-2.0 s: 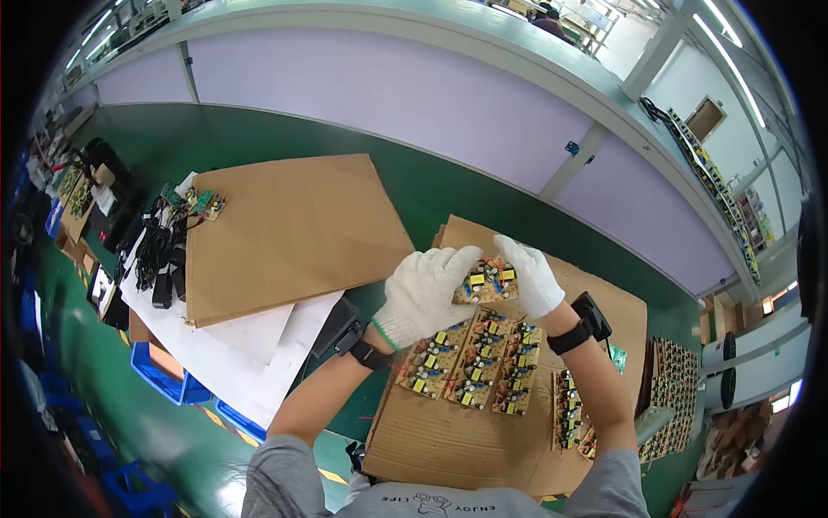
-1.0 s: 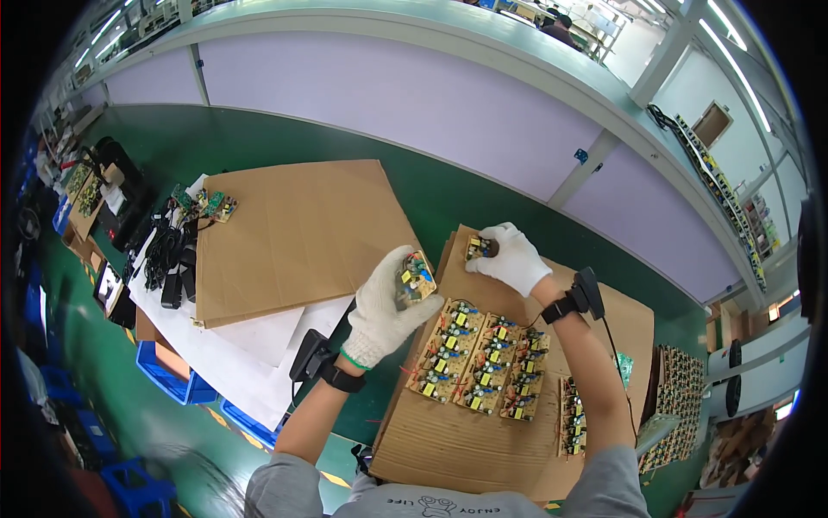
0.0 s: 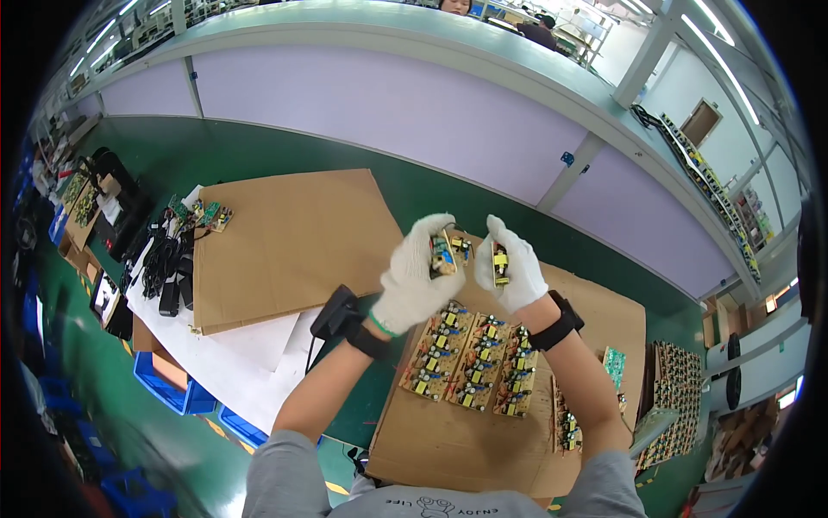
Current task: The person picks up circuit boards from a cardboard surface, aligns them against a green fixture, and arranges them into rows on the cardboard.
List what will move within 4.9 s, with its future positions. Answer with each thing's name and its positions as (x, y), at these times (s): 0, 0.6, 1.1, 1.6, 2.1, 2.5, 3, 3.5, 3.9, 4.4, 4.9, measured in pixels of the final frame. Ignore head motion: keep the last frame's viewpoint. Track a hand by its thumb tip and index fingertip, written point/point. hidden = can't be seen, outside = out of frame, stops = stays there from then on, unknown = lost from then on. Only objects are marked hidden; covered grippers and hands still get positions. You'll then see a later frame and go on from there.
small circuit board: (442, 254) (466, 250) (461, 250) (498, 272) (506, 277) (512, 271) (520, 271) (508, 268) stops
small circuit board: hidden hidden hidden hidden hidden (486, 268) (463, 262) (461, 261) (503, 267) (536, 286) (534, 277)
left hand: (459, 272)/(455, 224) (463, 267)/(466, 232) (464, 269)/(467, 236) (497, 293)/(507, 210) (496, 294)/(502, 243) (489, 283)/(486, 248) (474, 280)/(458, 239) (471, 283)/(456, 243) (495, 300)/(501, 243) (461, 276)/(450, 250) (461, 273)/(451, 257)
right hand: (494, 227)/(480, 248) (497, 284)/(508, 251) (482, 280)/(494, 250) (506, 228)/(489, 252) (519, 244)/(511, 245) (519, 245)/(505, 253) (513, 290)/(524, 256) (499, 285)/(512, 252) (487, 278)/(490, 244) (535, 290)/(549, 264) (522, 292)/(534, 264)

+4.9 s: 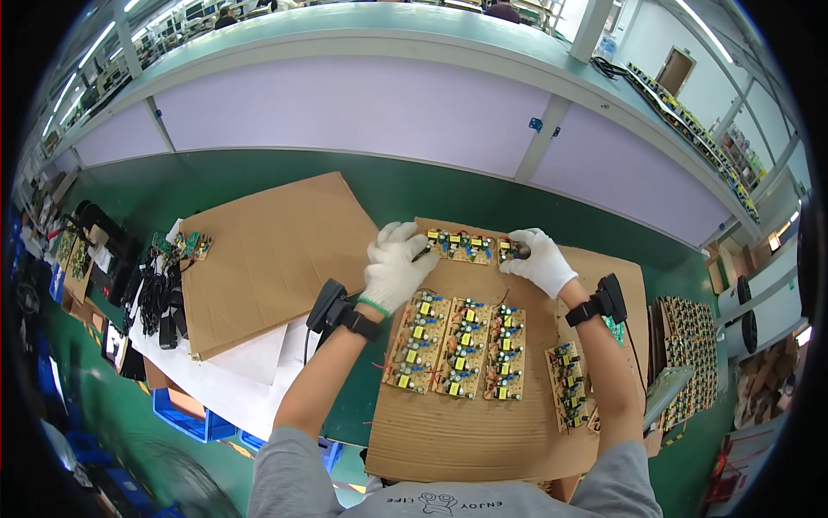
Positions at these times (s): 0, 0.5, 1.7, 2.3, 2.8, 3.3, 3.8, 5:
small circuit board: (612, 325) (612, 325) (612, 325) (612, 325) (591, 322) (659, 380) (692, 415) (660, 406)
small circuit board: hidden hidden hidden (603, 342) (592, 333) (633, 398) (671, 425) (649, 415)
small circuit board: hidden hidden hidden (600, 361) (598, 345) (614, 420) (654, 434) hidden
small circuit board: hidden hidden hidden (597, 381) (577, 411) (552, 441) (605, 446) hidden
left hand: (434, 260)/(423, 245) (436, 264)/(421, 248) (434, 264)/(418, 246) (396, 262)/(382, 231) (476, 411)/(467, 348) (604, 438)/(594, 407) (644, 449)/(652, 420) (617, 395)/(605, 379)
right hand: (503, 268)/(512, 238) (497, 265)/(507, 237) (498, 254)/(504, 242) (625, 315)/(637, 314) (582, 356)/(604, 350) (653, 423)/(668, 392) (674, 433)/(651, 413) (652, 411)/(647, 417)

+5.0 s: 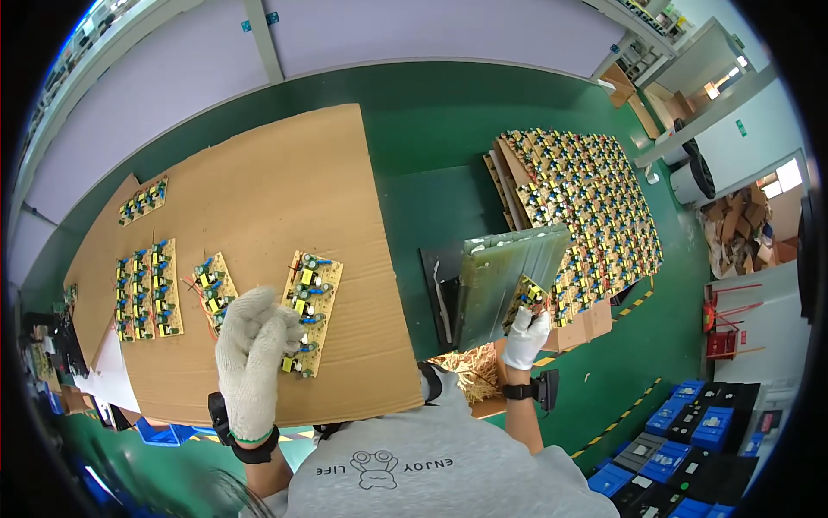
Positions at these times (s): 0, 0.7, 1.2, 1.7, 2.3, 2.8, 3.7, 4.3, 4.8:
small circuit board: (532, 293) (532, 288) (533, 283) (357, 365) (236, 373) (213, 342) (153, 307) (155, 288) (203, 218)
small circuit board: (523, 307) (524, 301) (524, 297) hidden hidden (210, 343) (154, 319) (157, 342) (183, 364)
small circuit board: hidden hidden hidden hidden hidden hidden (147, 333) (151, 348) (174, 367)
left hand: (273, 320)/(268, 295) (266, 327)/(261, 302) (264, 339)/(264, 312) (352, 401)/(345, 329) (229, 384)/(216, 361) (186, 404)/(153, 353) (165, 343)/(129, 304) (160, 360)/(141, 307) (179, 390)/(176, 334)
right hand: (523, 301)/(525, 308) (530, 294)/(531, 298) (535, 292)/(532, 291) (368, 389)/(390, 327) (268, 410)/(270, 339) (226, 383)/(221, 299) (138, 257)/(163, 287) (146, 274)/(165, 280) (187, 190)/(208, 199)

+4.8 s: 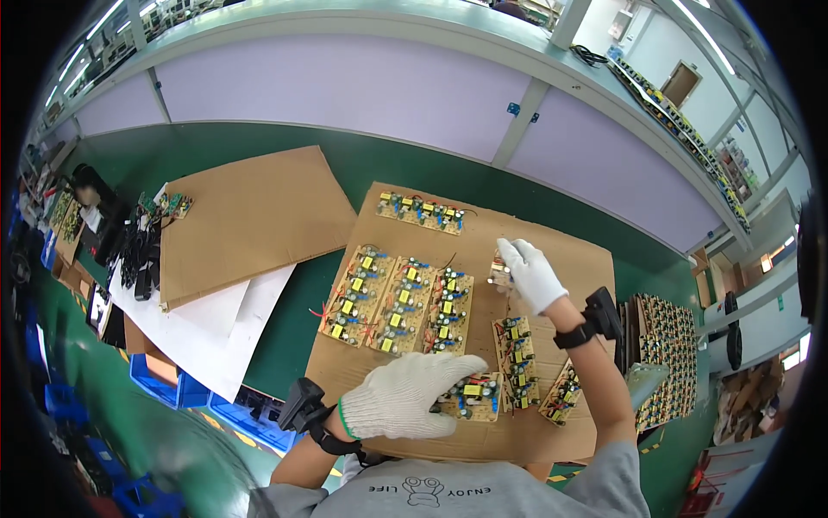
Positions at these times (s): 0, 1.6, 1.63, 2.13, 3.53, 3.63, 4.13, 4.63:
small circuit board: (501, 273) (470, 224) stops
small circuit board: (480, 396) (476, 327) (478, 326) (496, 310) (494, 227) stops
small circuit board: (452, 395) (453, 333) (454, 333) (425, 337) (432, 320) (439, 323) (454, 323) (491, 333)
small circuit board: hidden hidden hidden hidden (412, 325) (417, 329) (436, 338) (456, 347)
left hand: (451, 419)/(477, 366) (438, 357)/(433, 289) (437, 355)/(433, 290) (442, 353)/(427, 310) (431, 345)/(379, 266) (431, 348)/(385, 269) (435, 336)/(422, 273) (457, 361)/(447, 321)
right hand: (503, 243)/(503, 258) (479, 261)/(441, 309) (481, 257)/(443, 310) (475, 263)/(466, 285) (484, 241)/(495, 204) (482, 234)/(494, 209) (454, 281)/(447, 301) (493, 274)/(470, 322)

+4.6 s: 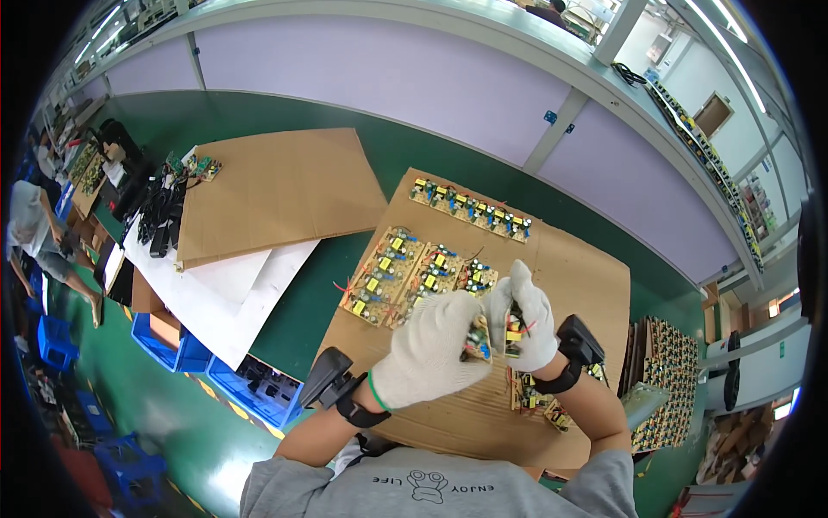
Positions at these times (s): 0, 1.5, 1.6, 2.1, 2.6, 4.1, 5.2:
small circuit board: (514, 328) (542, 271) (542, 272) (539, 264) (537, 234) stops
small circuit board: (477, 338) (423, 340) (426, 341) (426, 338) (425, 336) (563, 265) (556, 245)
left hand: (476, 352)/(473, 311) (442, 363)/(439, 317) (440, 366)/(439, 319) (443, 364)/(438, 320) (445, 364)/(437, 313) (455, 342)/(403, 255) (416, 334)/(379, 254)
right hand: (524, 268)/(495, 314) (549, 263)/(562, 242) (534, 283)/(548, 256) (533, 279)/(542, 252) (530, 247)/(543, 224) (562, 239)/(566, 243) (559, 255)/(577, 228)

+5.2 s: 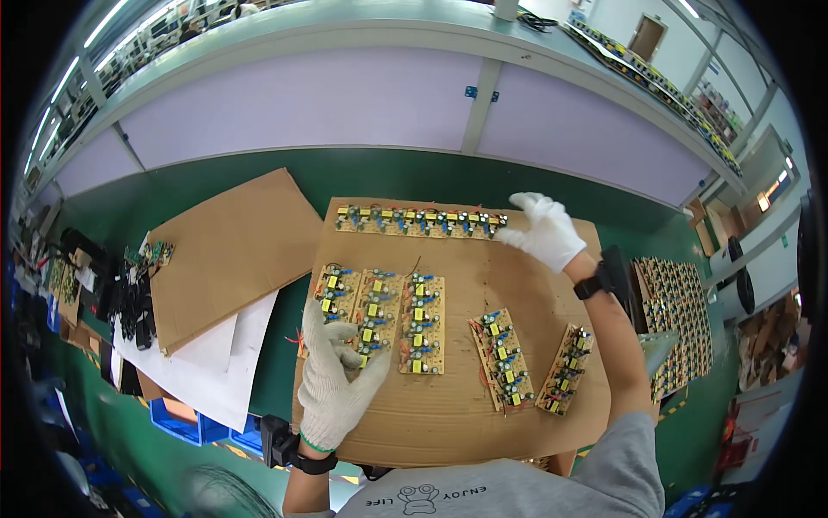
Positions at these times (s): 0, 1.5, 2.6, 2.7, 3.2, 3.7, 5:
strip of four circuit boards: (564, 369) (621, 375) (632, 374) (631, 374) (633, 369) (632, 365) (632, 396)
left hand: (374, 363)/(309, 302) (613, 409)/(609, 410) (638, 409)/(642, 400) (638, 410)/(641, 402) (638, 413)/(639, 404) (637, 417)/(640, 409) (618, 414)/(643, 379)
right hand: (507, 234)/(518, 200) (621, 384)/(623, 371) (639, 367)/(636, 369) (640, 365)/(636, 369) (642, 365)/(638, 371) (644, 355)/(638, 361) (620, 404)/(630, 392)

